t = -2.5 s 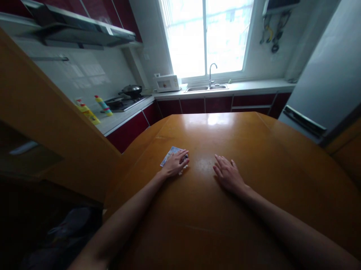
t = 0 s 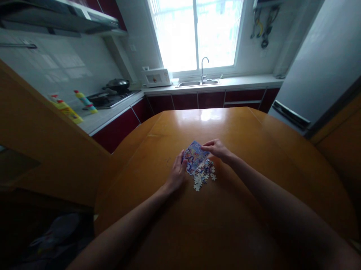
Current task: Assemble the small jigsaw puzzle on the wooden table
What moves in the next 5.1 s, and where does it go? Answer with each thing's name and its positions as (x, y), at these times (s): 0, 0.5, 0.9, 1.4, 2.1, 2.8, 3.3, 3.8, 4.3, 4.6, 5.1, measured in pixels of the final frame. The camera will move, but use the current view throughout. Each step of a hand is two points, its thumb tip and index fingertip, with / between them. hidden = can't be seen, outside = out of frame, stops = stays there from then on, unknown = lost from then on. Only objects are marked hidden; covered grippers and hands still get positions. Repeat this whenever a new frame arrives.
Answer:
puzzle picture card: (195, 157) (215, 136) (225, 140) (215, 145) (212, 151) stops
pile of jigsaw pieces: (204, 173) (205, 171) (222, 179) (227, 186) (215, 187) stops
left hand: (186, 159)/(185, 151) (202, 166)/(200, 157) (225, 183)/(223, 169) (231, 192)/(237, 177) (208, 181)/(209, 181) (202, 175)/(201, 179) (202, 187)/(195, 187) (200, 197)/(197, 200) (198, 196)/(196, 203) (197, 194)/(193, 197) (198, 192)/(194, 196)
right hand: (200, 148)/(200, 150) (227, 131)/(226, 133) (237, 135)/(236, 138) (219, 136)/(221, 134) (222, 175)/(220, 176) (233, 177)/(230, 180) (233, 186)/(237, 188) (236, 199)/(238, 202) (237, 197)/(235, 205) (239, 211)/(240, 214) (239, 200)/(238, 203)

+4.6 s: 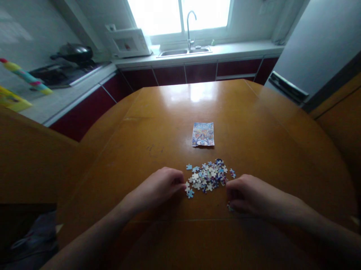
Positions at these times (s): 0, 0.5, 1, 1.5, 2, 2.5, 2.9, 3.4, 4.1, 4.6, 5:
left hand: (186, 188)/(182, 192) (187, 185)/(183, 191) (192, 184)/(190, 186) (193, 183)/(191, 183) (186, 185)/(181, 184) (190, 173)/(190, 175) (195, 177)/(197, 178) (183, 166)/(187, 164) (191, 188)/(195, 189) (180, 188)/(175, 190) (182, 160)/(174, 170)
right hand: (236, 203)/(238, 207) (236, 190)/(236, 193) (237, 187)/(236, 195) (235, 177)/(233, 181) (228, 183)/(228, 189) (211, 193)/(209, 195) (206, 193)/(201, 188) (202, 193)/(203, 197) (212, 180)/(209, 183) (200, 208)/(196, 203) (198, 210)/(200, 212)

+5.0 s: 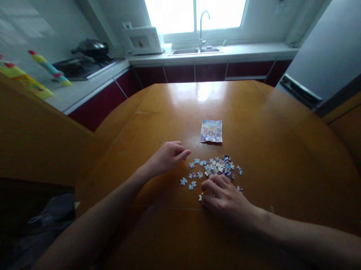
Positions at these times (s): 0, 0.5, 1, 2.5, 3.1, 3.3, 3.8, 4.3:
pile of jigsaw pieces: (216, 168) (215, 166) (208, 170) (213, 171) (219, 170) (219, 172) (216, 171) (221, 171)
left hand: (190, 152)/(183, 161) (204, 169)/(209, 170) (196, 168)/(195, 170) (200, 180)/(197, 182) (209, 182)/(212, 182) (209, 178)/(211, 177) (210, 179)/(211, 178) (208, 176)/(212, 177)
right hand: (203, 200)/(205, 202) (208, 180)/(206, 182) (213, 178)/(210, 178) (219, 181)/(219, 184) (230, 174)/(228, 180) (229, 169)/(222, 165) (223, 171)/(221, 175) (246, 171)/(247, 175)

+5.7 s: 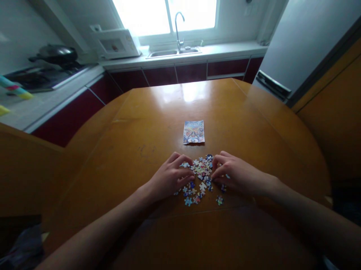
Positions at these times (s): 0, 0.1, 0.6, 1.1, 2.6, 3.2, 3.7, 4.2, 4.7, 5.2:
pile of jigsaw pieces: (201, 173) (201, 173) (200, 177) (196, 178) (203, 177) (203, 176) (203, 175) (204, 175) (206, 176) (207, 177)
left hand: (193, 178)/(195, 177) (193, 175)/(192, 176) (200, 162)/(200, 164) (172, 165)/(165, 167) (185, 179)/(192, 176) (190, 176)/(186, 174) (184, 175)/(185, 174) (193, 185)/(201, 177) (194, 181)/(199, 176) (197, 174)/(202, 170)
right hand: (216, 180)/(212, 184) (216, 180)/(214, 185) (211, 171)/(208, 177) (209, 173)/(212, 178) (229, 161)/(233, 163) (223, 156)/(225, 160) (226, 151)/(219, 152) (214, 167)/(206, 169) (218, 170)/(214, 175) (223, 176)/(222, 181)

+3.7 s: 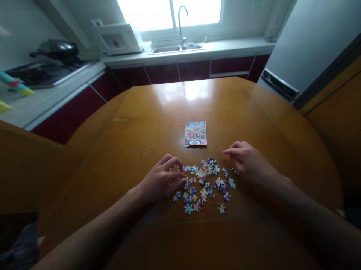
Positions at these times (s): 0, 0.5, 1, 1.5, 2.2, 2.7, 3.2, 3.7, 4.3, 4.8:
pile of jigsaw pieces: (204, 181) (206, 181) (207, 183) (209, 184) (209, 185) (211, 186) (213, 185) (208, 183) stops
light blue jigsaw piece: hidden hidden hidden hidden hidden hidden (239, 182) (243, 222) (232, 216) (226, 207)
pale green jigsaw piece: hidden hidden hidden hidden hidden hidden hidden (242, 227) (230, 219) (228, 218)
left hand: (185, 180)/(186, 179) (194, 191)/(202, 184) (196, 188)/(201, 182) (199, 180)/(204, 176) (201, 181)/(201, 182) (203, 194)/(205, 194) (209, 191)/(209, 190) (236, 229)/(234, 218) (221, 213)/(224, 217) (225, 215)/(227, 214)
right hand: (230, 156)/(222, 156) (216, 173)/(208, 174) (221, 176)/(216, 181) (226, 183)/(225, 189) (230, 182)/(232, 184) (229, 182)/(234, 183) (243, 179)/(248, 186) (270, 243)/(251, 233) (247, 219)/(244, 203) (229, 219)/(226, 209)

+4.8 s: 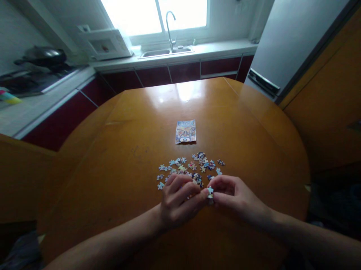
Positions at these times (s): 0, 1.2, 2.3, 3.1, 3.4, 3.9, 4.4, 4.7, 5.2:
pile of jigsaw pieces: (192, 169) (192, 169) (192, 169) (197, 175) (196, 174) (196, 172) stops
light blue jigsaw piece: (210, 191) (211, 212) (227, 188) stops
pale green jigsaw piece: (210, 198) (228, 178) stops
left hand: (207, 196)/(208, 194) (213, 216)/(207, 213) (187, 185)/(193, 184) (194, 176)/(194, 169) (193, 162)/(197, 158) (197, 165)/(197, 165) (199, 168)/(199, 165) (199, 166)/(198, 168) (182, 139)/(186, 138)
right hand: (210, 199)/(210, 192) (231, 171)/(231, 176) (232, 190)/(228, 191) (206, 161)/(208, 162) (208, 164)/(208, 163) (212, 157)/(212, 161) (207, 157)/(201, 161) (208, 158)/(201, 163) (210, 149)/(204, 149)

